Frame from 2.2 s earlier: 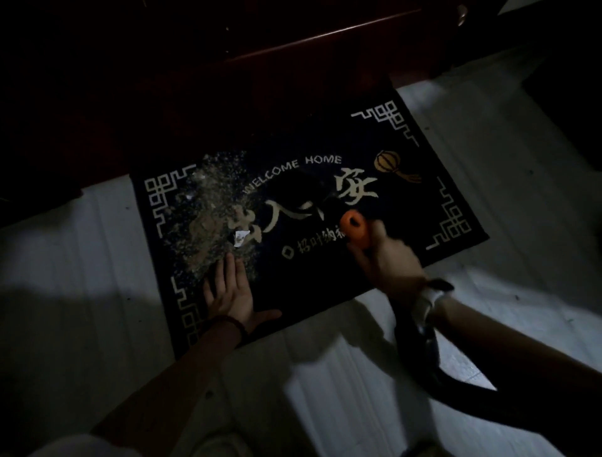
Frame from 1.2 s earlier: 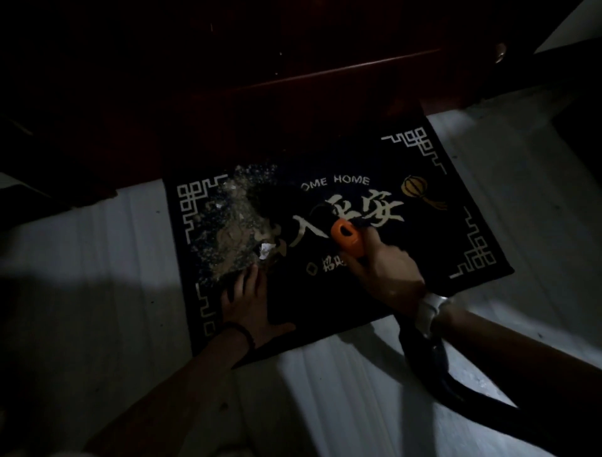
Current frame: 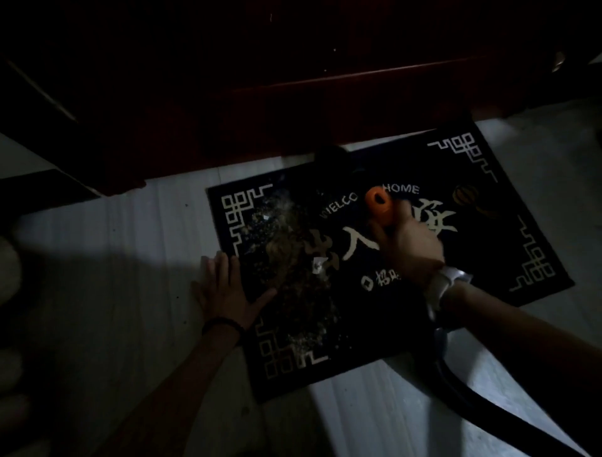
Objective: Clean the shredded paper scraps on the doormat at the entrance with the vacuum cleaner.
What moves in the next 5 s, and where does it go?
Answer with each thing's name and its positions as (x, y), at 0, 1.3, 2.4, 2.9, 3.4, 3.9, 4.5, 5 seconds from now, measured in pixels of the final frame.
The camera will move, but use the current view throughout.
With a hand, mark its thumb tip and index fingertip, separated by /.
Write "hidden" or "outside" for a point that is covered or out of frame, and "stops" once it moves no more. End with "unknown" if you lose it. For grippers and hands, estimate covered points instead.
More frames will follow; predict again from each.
black vacuum hose with orange handle and nozzle: (381, 206) (322, 267) (390, 258) (387, 258) (362, 249) (363, 238) (321, 263) (332, 287)
left hand: (281, 285)/(234, 252) (250, 282)/(234, 254) (247, 279)/(233, 249) (249, 278)/(235, 250) (238, 281)/(233, 250) (239, 280)/(233, 249) (240, 281)/(229, 247) (240, 282)/(218, 243)
right hand: (370, 216)/(390, 206) (322, 275)/(342, 256) (383, 267)/(396, 239) (377, 272)/(389, 245) (353, 264)/(366, 243) (356, 252)/(369, 234) (310, 277)/(326, 247) (324, 294)/(332, 252)

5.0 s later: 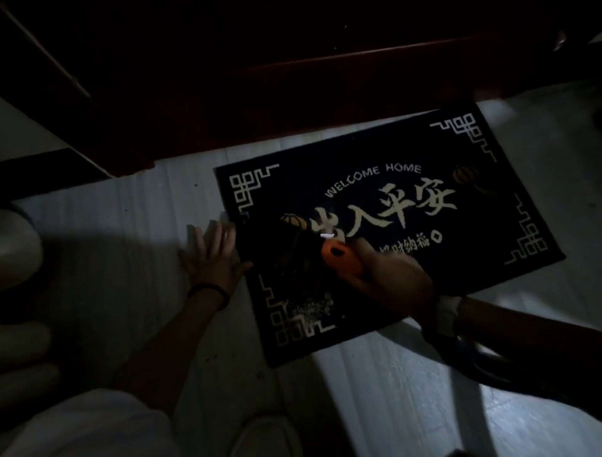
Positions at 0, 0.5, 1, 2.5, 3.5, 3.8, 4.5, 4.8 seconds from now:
black vacuum hose with orange handle and nozzle: (342, 259) (358, 277) (402, 265) (426, 276) (443, 257) (399, 306) (422, 278) (424, 309)
left hand: (251, 259)/(229, 221) (249, 255)/(236, 221) (251, 254)/(235, 223) (310, 281)/(285, 242) (319, 272)/(306, 237) (276, 290)/(257, 262) (280, 298)/(259, 264) (276, 293)/(260, 261)
right hand: (336, 265)/(342, 226) (354, 286)/(357, 249) (396, 278)/(402, 249) (415, 290)/(417, 269) (427, 267)/(431, 259) (393, 320)/(402, 292) (413, 291)/(424, 269) (418, 321)/(425, 291)

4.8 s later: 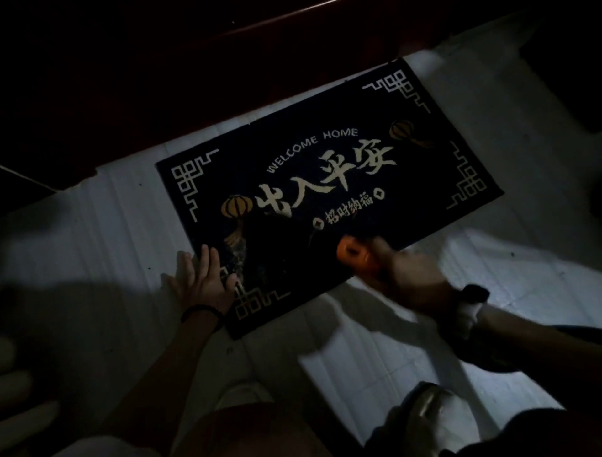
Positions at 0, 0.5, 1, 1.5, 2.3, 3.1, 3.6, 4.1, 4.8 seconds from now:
black vacuum hose with orange handle and nozzle: (358, 255) (383, 225) (378, 259) (349, 295) (325, 217) (321, 208) (346, 129) (237, 170) (239, 195)
left hand: (232, 271)/(213, 245) (232, 271)/(212, 246) (232, 271)/(212, 246) (232, 271)/(213, 246) (229, 271)/(193, 240) (219, 281)/(193, 236) (222, 276)/(194, 223) (222, 274)/(192, 220) (220, 270)/(174, 227)
right hand: (353, 267)/(359, 240) (373, 242)/(384, 223) (372, 273)/(380, 250) (346, 308)/(348, 280) (319, 229)/(329, 204) (314, 219)/(325, 194) (333, 138)/(349, 131) (233, 184)/(248, 169) (236, 211)/(248, 192)

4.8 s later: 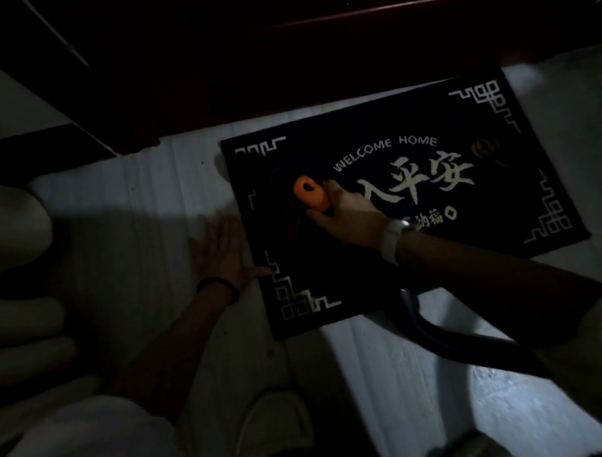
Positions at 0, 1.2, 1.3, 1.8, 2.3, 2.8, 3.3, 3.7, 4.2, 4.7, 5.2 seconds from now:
black vacuum hose with orange handle and nozzle: (312, 194) (330, 229) (341, 264) (351, 263) (434, 257) (450, 292) (406, 360) (553, 295) (559, 285) outside (555, 307)
left hand: (271, 267)/(231, 213) (280, 303)/(254, 238) (278, 303)/(253, 241) (280, 305)/(247, 241) (279, 308)/(262, 239) (276, 299)/(273, 238) (276, 300)/(296, 237) (301, 293)/(298, 238) (303, 287)/(296, 235) stops
right hand: (308, 212)/(320, 192) (311, 230)/(308, 190) (319, 266)/(312, 227) (329, 259)/(325, 221) (416, 251)/(420, 215) (430, 292)/(431, 251) (386, 353)/(389, 311) (530, 278)/(538, 265) (536, 265)/(541, 254) (583, 273)/(584, 263) (532, 298)/(539, 278)

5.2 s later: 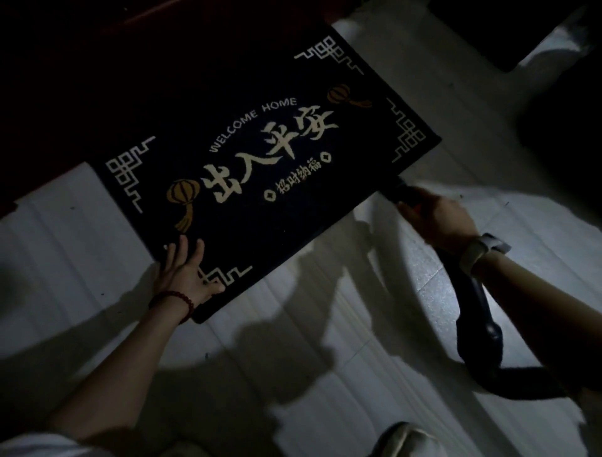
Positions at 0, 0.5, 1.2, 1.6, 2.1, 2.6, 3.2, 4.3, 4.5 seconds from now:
black vacuum hose with orange handle and nozzle: (417, 203) (339, 247) (264, 300) (257, 278) (254, 275) (252, 252) (287, 205) (275, 103) (175, 195)
left hand: (223, 281)/(197, 236) (187, 281)/(185, 241) (158, 263)/(161, 237) (158, 263)/(153, 233) (160, 259)/(150, 227) (160, 259)/(140, 222) (161, 258)/(144, 223) (191, 267)/(156, 232) (192, 268)/(158, 233)
right hand: (396, 202)/(400, 185) (315, 244)/(315, 218) (243, 307)/(237, 280) (231, 281)/(228, 254) (229, 281)/(227, 251) (228, 256)/(226, 223) (293, 226)/(295, 181) (273, 131)/(297, 127) (189, 218)/(208, 199)

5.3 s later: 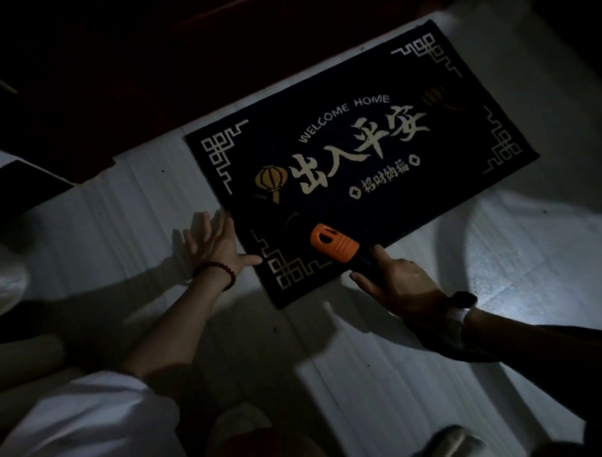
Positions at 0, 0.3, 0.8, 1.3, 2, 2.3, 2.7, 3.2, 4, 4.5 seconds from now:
black vacuum hose with orange handle and nozzle: (335, 244) (323, 248) (374, 311) (390, 305) (494, 259) (463, 293) (514, 271) (545, 242) (556, 206) (575, 184)
left hand: (260, 254)/(228, 210) (258, 256)/(223, 212) (258, 255)/(233, 216) (257, 254)/(258, 227) (332, 270)/(315, 225) (312, 263)/(311, 224) (315, 261)/(312, 224) (326, 262)/(307, 226) (368, 246)/(348, 197) (368, 251)/(366, 182)
right hand: (351, 272)/(359, 246) (313, 253)/(310, 205) (357, 312)/(340, 274) (375, 304)/(367, 272) (479, 257)/(478, 228) (443, 289)/(435, 266) (496, 265)/(493, 244) (527, 232)/(525, 218) (540, 197)/(536, 186) (558, 171)/(552, 169)

